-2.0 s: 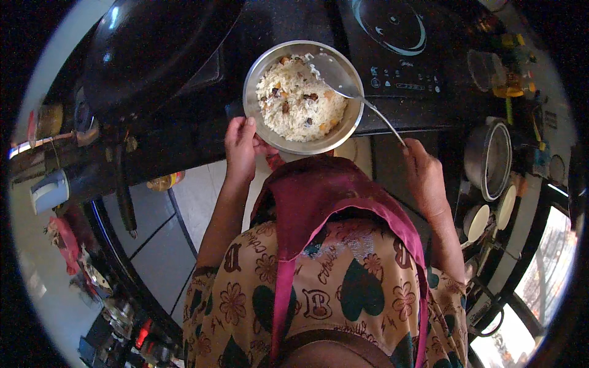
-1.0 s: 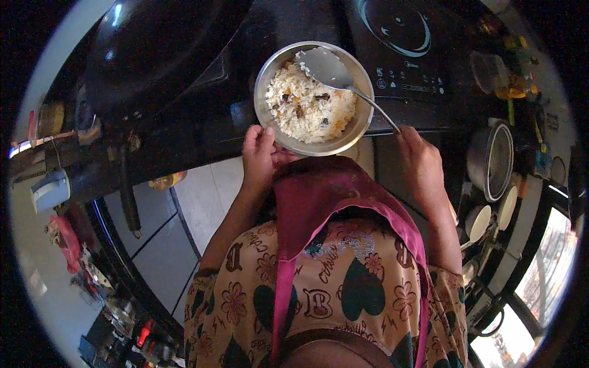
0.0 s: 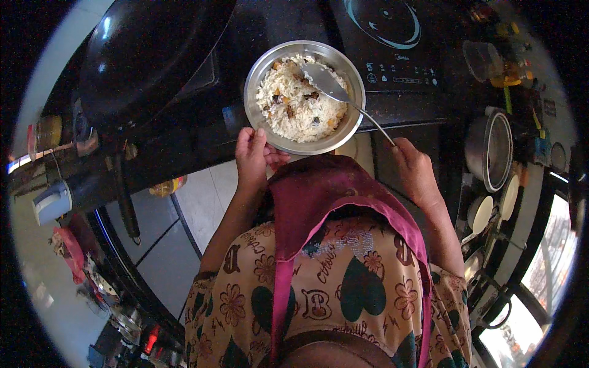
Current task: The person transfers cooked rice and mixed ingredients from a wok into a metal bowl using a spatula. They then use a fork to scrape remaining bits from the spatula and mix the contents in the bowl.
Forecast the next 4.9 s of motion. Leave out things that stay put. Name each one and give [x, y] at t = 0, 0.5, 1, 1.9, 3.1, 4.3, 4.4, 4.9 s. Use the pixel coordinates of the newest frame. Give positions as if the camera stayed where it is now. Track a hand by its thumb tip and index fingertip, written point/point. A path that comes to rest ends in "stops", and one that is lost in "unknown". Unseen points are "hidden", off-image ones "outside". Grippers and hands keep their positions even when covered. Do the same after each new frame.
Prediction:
metal bowl of rice: [305, 98] [304, 98] [305, 99] [312, 101] [307, 118] [309, 131] [309, 134] [312, 138]
metal spatula with wooden handle: [361, 110] [364, 119] [365, 129] [360, 106] [366, 125] [369, 134] [368, 130] [370, 135]
left hand: [260, 128]/[264, 130] [259, 127]/[264, 130] [262, 127]/[265, 130] [265, 130]/[265, 128] [255, 134]/[250, 122] [250, 149]/[248, 137] [249, 157]/[249, 145] [256, 159]/[249, 144]
right hand: [395, 150]/[394, 145] [394, 165]/[390, 163] [393, 175]/[394, 169] [400, 142]/[398, 138] [405, 158]/[404, 152] [407, 168]/[405, 161] [406, 166]/[403, 160] [409, 171]/[406, 166]

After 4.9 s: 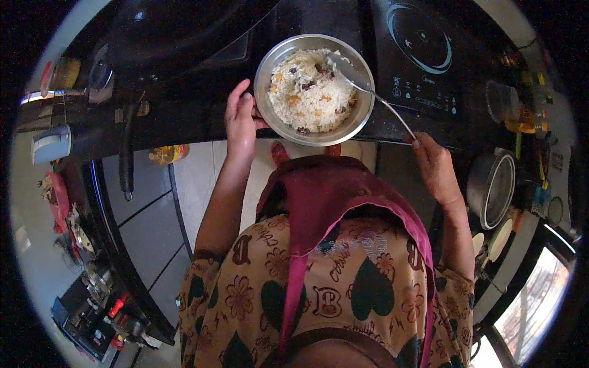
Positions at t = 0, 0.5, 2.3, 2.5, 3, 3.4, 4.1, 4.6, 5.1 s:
metal bowl of rice: [315, 90] [314, 94] [317, 108] [317, 110] [318, 113] stops
metal spatula with wooden handle: [377, 97] [376, 105] [367, 124] [368, 129] [370, 123] [362, 127] [374, 128] [395, 134] [389, 124]
left hand: [251, 96]/[248, 83] [261, 106]/[249, 89] [268, 132]/[258, 115] [267, 130]/[257, 112] [268, 131]/[261, 117] [277, 141]/[267, 129] stops
right hand: [416, 143]/[412, 139] [412, 145]/[411, 142] [397, 163]/[396, 157] [397, 169]/[397, 164] [402, 160]/[401, 156] [401, 164]/[401, 154] [422, 176]/[416, 150] [427, 180]/[425, 166] [419, 175]/[416, 165]

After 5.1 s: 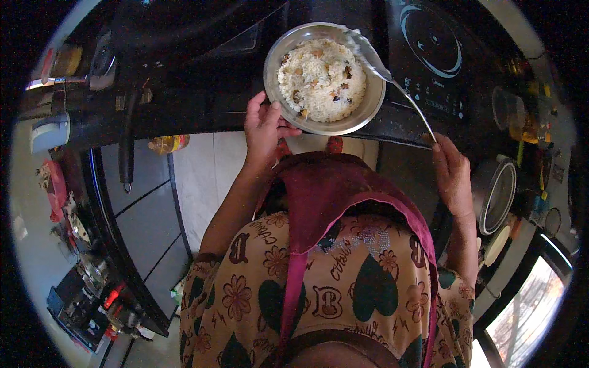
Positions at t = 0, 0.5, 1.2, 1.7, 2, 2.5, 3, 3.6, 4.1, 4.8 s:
metal spatula with wooden handle: [403, 91] [367, 104] [379, 90] [352, 88] [403, 72] [384, 77] [373, 89] [430, 87] [381, 108] [375, 125]
left hand: [277, 102]/[270, 92] [278, 101]/[271, 92] [279, 101]/[274, 95] [283, 100]/[279, 99] [283, 101]/[280, 98] [280, 101]/[277, 99] [279, 101]/[276, 99] [277, 97]/[276, 95] [278, 90]/[276, 89] [279, 90]/[280, 92]
right hand: [435, 148]/[431, 138] [399, 153]/[398, 141] [430, 136]/[423, 115] [405, 120]/[391, 94] [458, 121]/[454, 108] [425, 105]/[426, 104] [429, 121]/[417, 95] [440, 136]/[439, 127] [408, 146]/[408, 137] [406, 155]/[405, 143]

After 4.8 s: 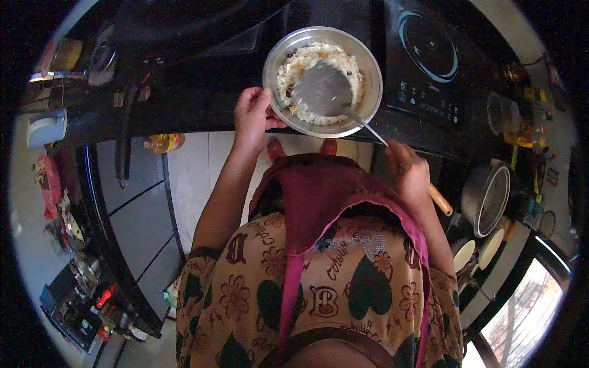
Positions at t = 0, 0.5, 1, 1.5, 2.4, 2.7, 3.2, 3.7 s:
metal spatula with wooden handle: [362, 122] [361, 79] [386, 73] [373, 97] [379, 72] [382, 95] [376, 103] [369, 81]
right hand: [393, 152]/[392, 140] [400, 105]/[405, 102] [432, 107]/[429, 102] [414, 130]/[415, 125] [419, 97]/[420, 107] [412, 124]/[409, 133] [396, 152]/[391, 157] [401, 114]/[402, 118]

